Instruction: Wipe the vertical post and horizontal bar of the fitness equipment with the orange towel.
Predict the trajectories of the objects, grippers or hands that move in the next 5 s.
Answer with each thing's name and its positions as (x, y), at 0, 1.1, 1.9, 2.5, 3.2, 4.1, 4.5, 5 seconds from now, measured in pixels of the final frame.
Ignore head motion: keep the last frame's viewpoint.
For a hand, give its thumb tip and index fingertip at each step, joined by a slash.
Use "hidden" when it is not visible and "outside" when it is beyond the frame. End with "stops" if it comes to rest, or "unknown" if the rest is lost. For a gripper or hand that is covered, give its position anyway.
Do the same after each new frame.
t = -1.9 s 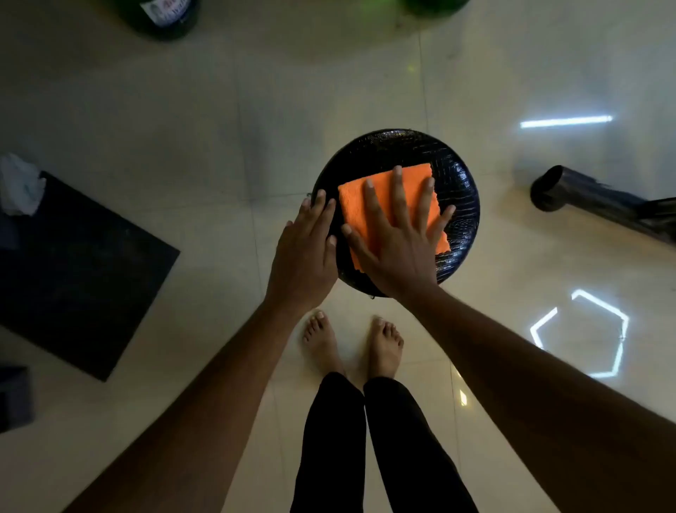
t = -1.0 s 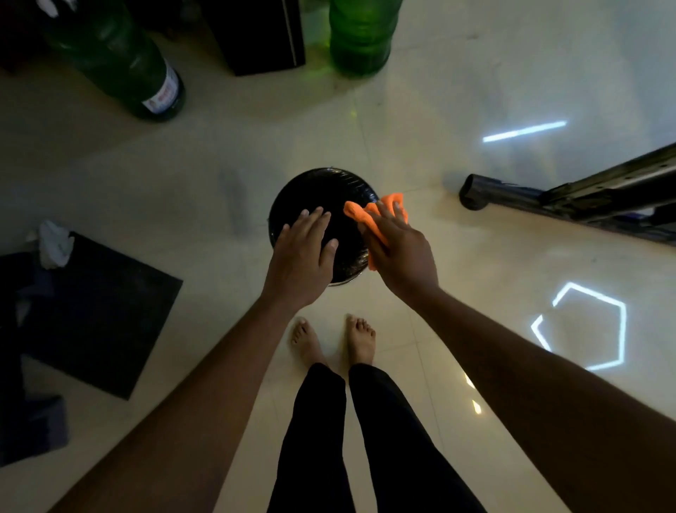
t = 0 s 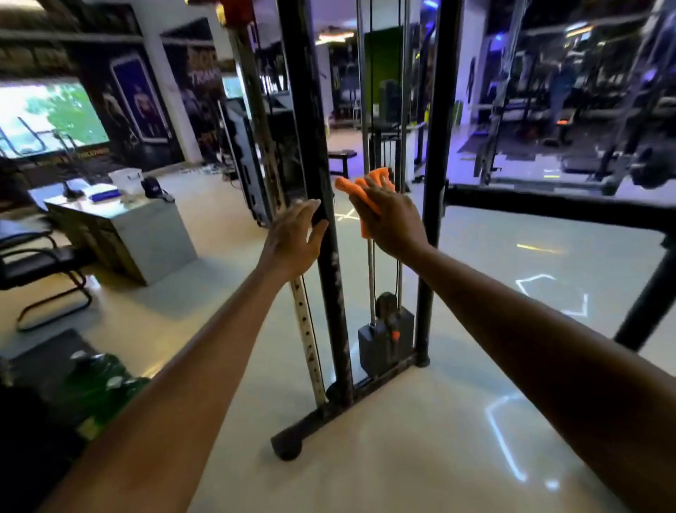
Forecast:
orange towel: (368, 191) outside outside outside outside outside outside (303, 20)
left hand: (324, 220)/(317, 203) outside outside outside outside outside outside outside
right hand: (351, 195)/(354, 181) outside outside outside outside outside outside (295, 23)/outside

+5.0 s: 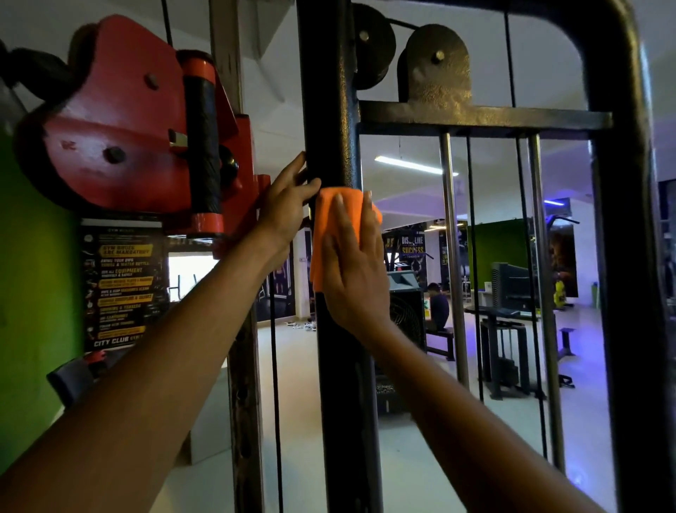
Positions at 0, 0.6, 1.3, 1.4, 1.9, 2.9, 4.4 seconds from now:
orange towel: (342, 236) (348, 312) (343, 288) (345, 298) (346, 341) (355, 395) (351, 494)
left hand: (316, 178)/(311, 152) (322, 207)/(311, 179) (322, 217)/(310, 188) (321, 223)/(311, 193) (320, 238)/(313, 207) (325, 284)/(319, 255) (326, 343)/(321, 315)
right hand: (328, 240)/(346, 198) (327, 319)/(348, 273) (321, 291)/(338, 245) (322, 310)/(342, 262) (325, 350)/(343, 303) (332, 405)/(350, 357) (332, 503)/(357, 451)

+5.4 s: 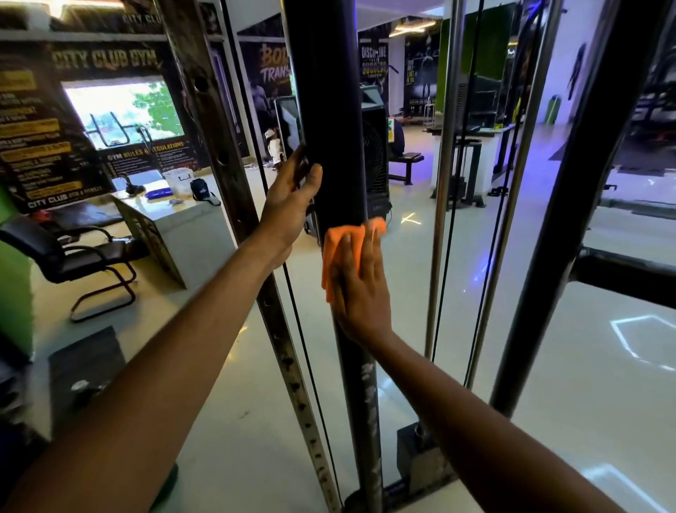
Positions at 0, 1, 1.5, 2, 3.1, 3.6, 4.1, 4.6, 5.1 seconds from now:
orange towel: (350, 257) (350, 256) (356, 292) (355, 307) (364, 376) (366, 403) (367, 406) (368, 405) (366, 397)
left hand: (319, 167)/(310, 143) (323, 217)/(320, 198) (330, 268)/(325, 254) (330, 283)/(328, 270) (340, 339)/(348, 332) (344, 356)/(346, 343) (342, 356)/(347, 343) (345, 361)/(348, 345) (342, 365)/(346, 346)
right hand: (331, 276)/(356, 234) (332, 270)/(356, 234) (337, 310)/(363, 271) (346, 318)/(369, 285) (349, 391)/(365, 361) (358, 406)/(371, 389) (355, 409)/(374, 389) (356, 410)/(369, 394) (356, 402)/(373, 385)

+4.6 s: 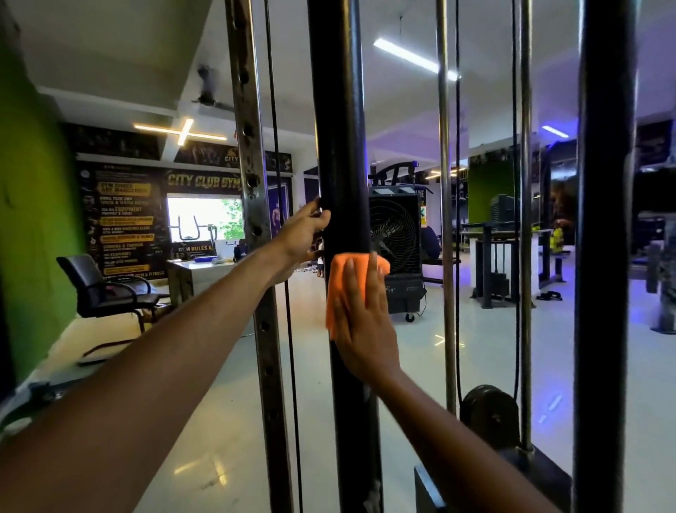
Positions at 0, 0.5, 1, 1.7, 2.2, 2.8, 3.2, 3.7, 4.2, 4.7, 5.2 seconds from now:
orange towel: (355, 290) (352, 274) (356, 306) (361, 397) (363, 397) (363, 437) (363, 453) (365, 479) (366, 500) (366, 507) (363, 496)
left hand: (327, 214)/(336, 204) (324, 224)/(333, 210) (325, 253)/(335, 235) (334, 307)/(335, 282) (320, 312)/(330, 295) (333, 352)/(333, 325) (336, 378)/(337, 353) (342, 395)/(339, 369) (341, 429)/(352, 421) (342, 431)/(348, 420) (339, 457)/(345, 439)
right hand: (338, 302)/(355, 261) (338, 285)/(362, 248) (337, 317)/(359, 278) (343, 411)/(365, 369) (343, 412)/(363, 370) (342, 462)/(365, 412) (345, 471)/(370, 426) (347, 497)/(373, 452) outside/(372, 475) outside/(373, 476) (352, 504)/(378, 466)

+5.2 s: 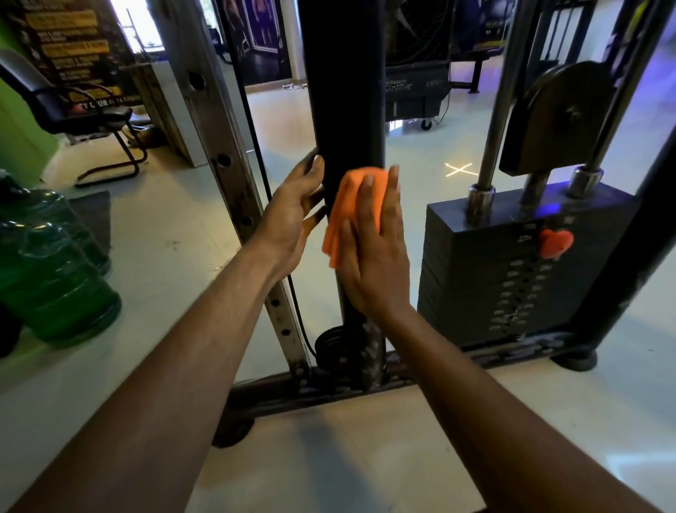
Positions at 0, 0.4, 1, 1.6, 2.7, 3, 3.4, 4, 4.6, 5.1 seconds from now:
orange towel: (357, 212) (359, 233) (364, 241) (367, 309) (367, 311) (370, 353) (375, 366) (380, 375) stops
left hand: (321, 165)/(332, 152) (322, 166)/(334, 149) (332, 200)/(332, 185) (336, 239)/(339, 224) (345, 295)/(346, 277) (348, 301)/(349, 283) (343, 324)/(341, 299) (341, 361)/(339, 325) (345, 370)/(333, 332) (355, 374)/(334, 332)
right hand: (342, 221)/(379, 174) (341, 240)/(376, 195) (342, 251)/(376, 210) (352, 326)/(371, 289) (360, 316)/(385, 284) (361, 365)/(379, 334) (361, 377)/(376, 350) (367, 396)/(378, 362) (367, 378)/(393, 354) (372, 376)/(395, 354)

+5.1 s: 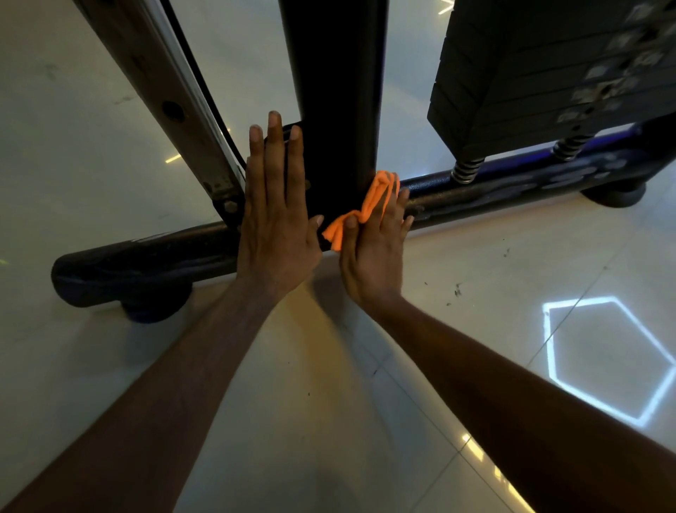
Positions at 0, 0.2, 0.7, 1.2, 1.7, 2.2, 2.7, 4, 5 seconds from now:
orange towel: (368, 209) (371, 213) (322, 248) (299, 242) (291, 240) (294, 239) (272, 263) (115, 269) (139, 260)
left hand: (326, 211)/(285, 131) (318, 206)/(282, 132) (242, 262)/(230, 244) (223, 251)/(214, 221) (217, 249)/(217, 221) (220, 252)/(218, 222) (203, 270)/(202, 234) outside/(63, 274) outside/(70, 282)
right hand: (352, 215)/(388, 184) (362, 232)/(383, 189) (297, 267)/(316, 224) (262, 247)/(279, 208) (258, 233)/(278, 205) (254, 234)/(276, 206) (263, 282)/(260, 246) (82, 301)/(53, 259) (91, 285)/(78, 243)

